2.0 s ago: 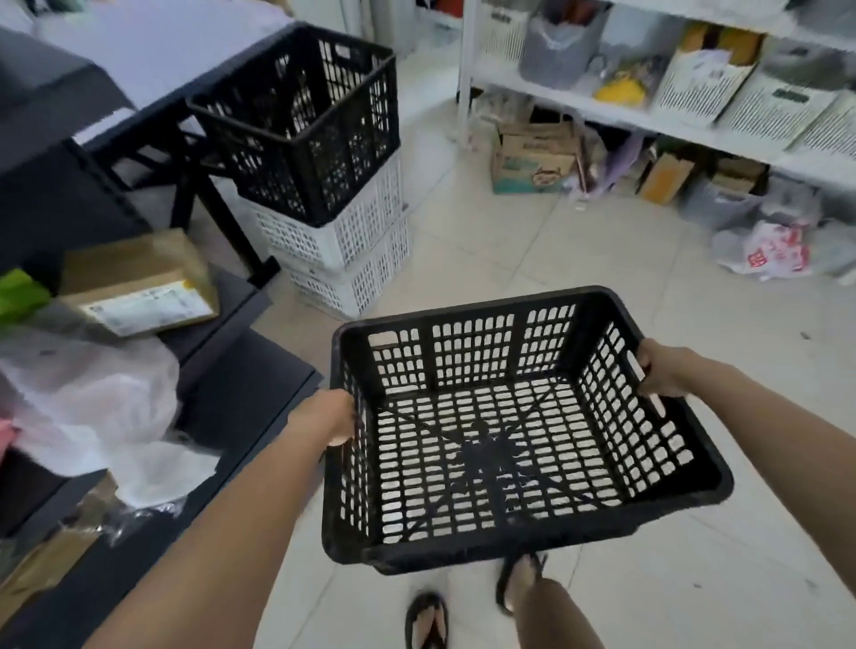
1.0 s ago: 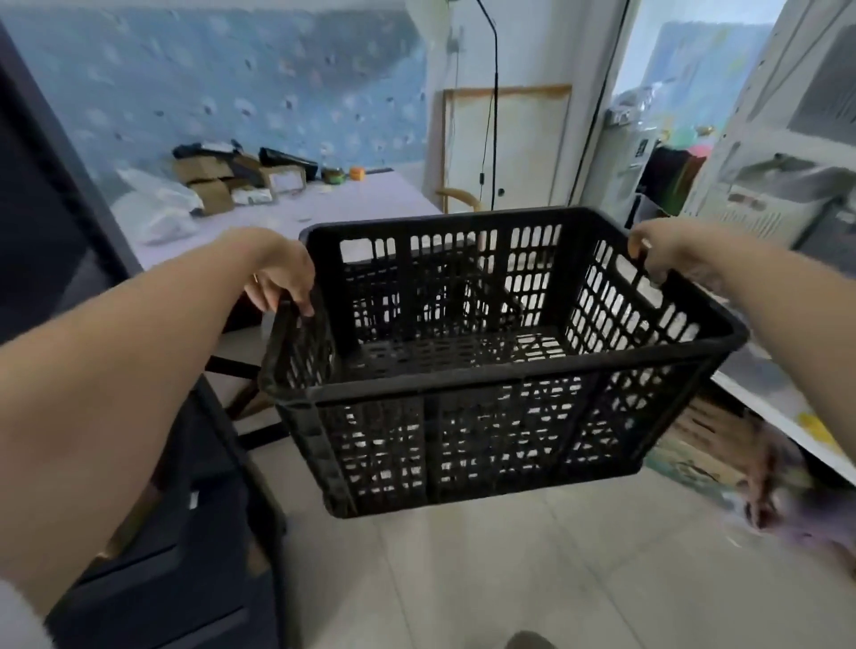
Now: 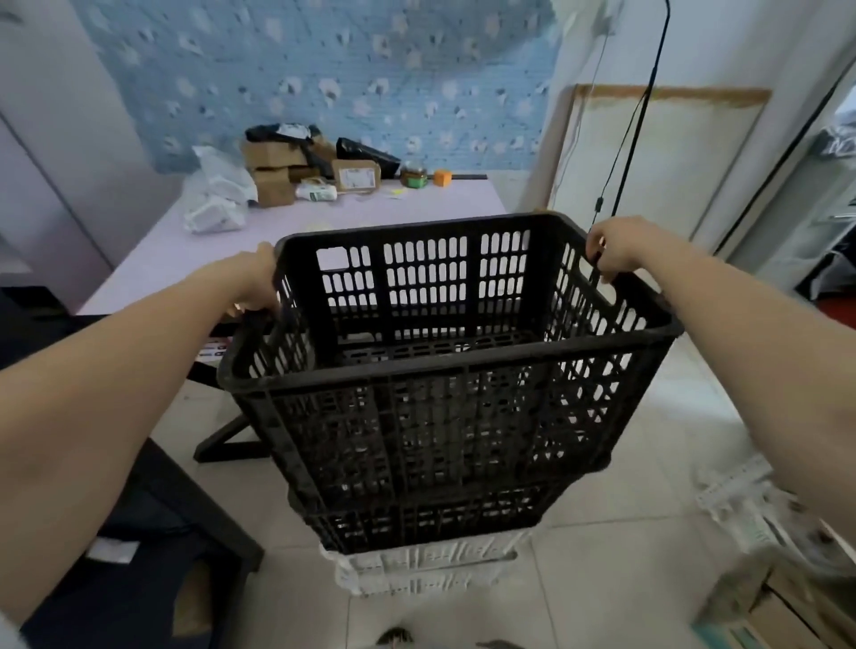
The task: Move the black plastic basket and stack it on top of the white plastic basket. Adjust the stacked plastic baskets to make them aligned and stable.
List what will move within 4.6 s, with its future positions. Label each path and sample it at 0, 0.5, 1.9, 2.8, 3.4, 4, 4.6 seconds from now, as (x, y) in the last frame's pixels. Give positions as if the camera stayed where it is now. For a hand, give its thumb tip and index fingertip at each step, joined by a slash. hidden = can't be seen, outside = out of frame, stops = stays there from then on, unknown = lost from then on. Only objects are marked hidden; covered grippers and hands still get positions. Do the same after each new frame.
black plastic basket: (448, 355) (448, 336) (431, 347) stops
left hand: (278, 308)/(263, 268) (274, 279)/(262, 247) (264, 307)/(257, 286) (265, 322)/(249, 293) (162, 378)/(184, 384) (341, 516)/(299, 490) (359, 564)/(309, 526)
right hand: (603, 282)/(590, 260) (604, 270)/(596, 248) (600, 302)/(596, 273) (594, 304)/(593, 276) (640, 270)/(624, 267) (558, 461)/(580, 445) (516, 525)/(542, 499)

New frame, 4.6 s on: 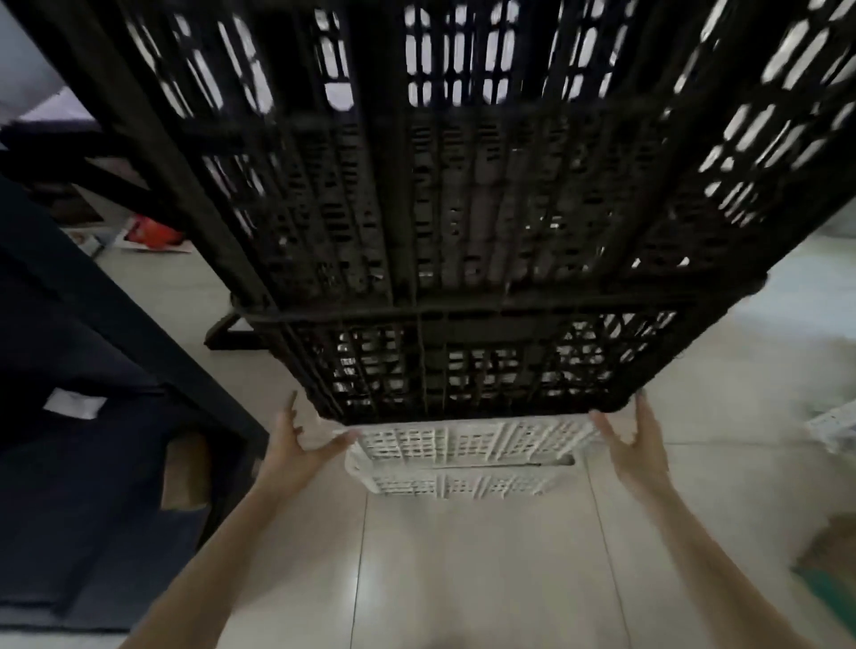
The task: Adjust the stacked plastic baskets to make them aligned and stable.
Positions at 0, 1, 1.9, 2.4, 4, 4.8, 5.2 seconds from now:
left hand: (359, 436)/(297, 389) (387, 470)/(348, 427) (390, 474)/(361, 440) (392, 474)/(362, 445) (366, 418)/(327, 377) (368, 447)/(318, 385) (367, 450)/(325, 402)
right hand: (590, 410)/(630, 381) (572, 449)/(602, 421) (539, 473)/(573, 418) (538, 475)/(567, 426) (614, 445)/(637, 402) (599, 400)/(600, 387) (616, 406)/(617, 402)

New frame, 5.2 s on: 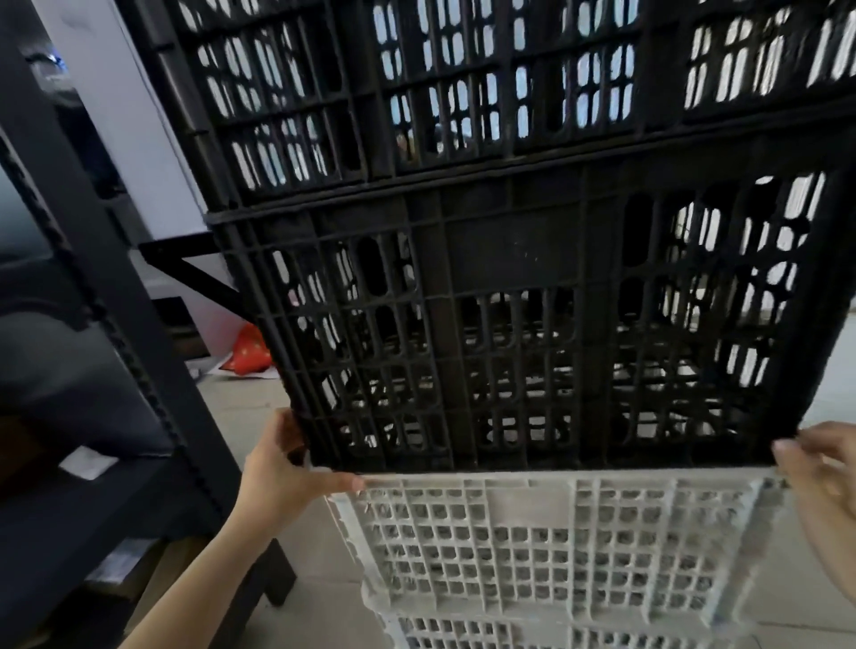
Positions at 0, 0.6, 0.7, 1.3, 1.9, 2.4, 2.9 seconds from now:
black plastic basket: (495, 80) (495, 80) (495, 80) (522, 70) (500, 72) (493, 71) (484, 95)
left hand: (368, 485)/(322, 411) (300, 259)/(226, 223) (295, 190)/(247, 197) (309, 190)/(248, 172) (317, 181)/(283, 189) (338, 144)/(307, 170) (342, 193)/(315, 188)
right hand: (789, 439)/(790, 438) (819, 314)/outside (811, 193)/outside (774, 153)/outside (701, 140)/(798, 84) (648, 136)/(723, 103) (649, 146)/(718, 119)

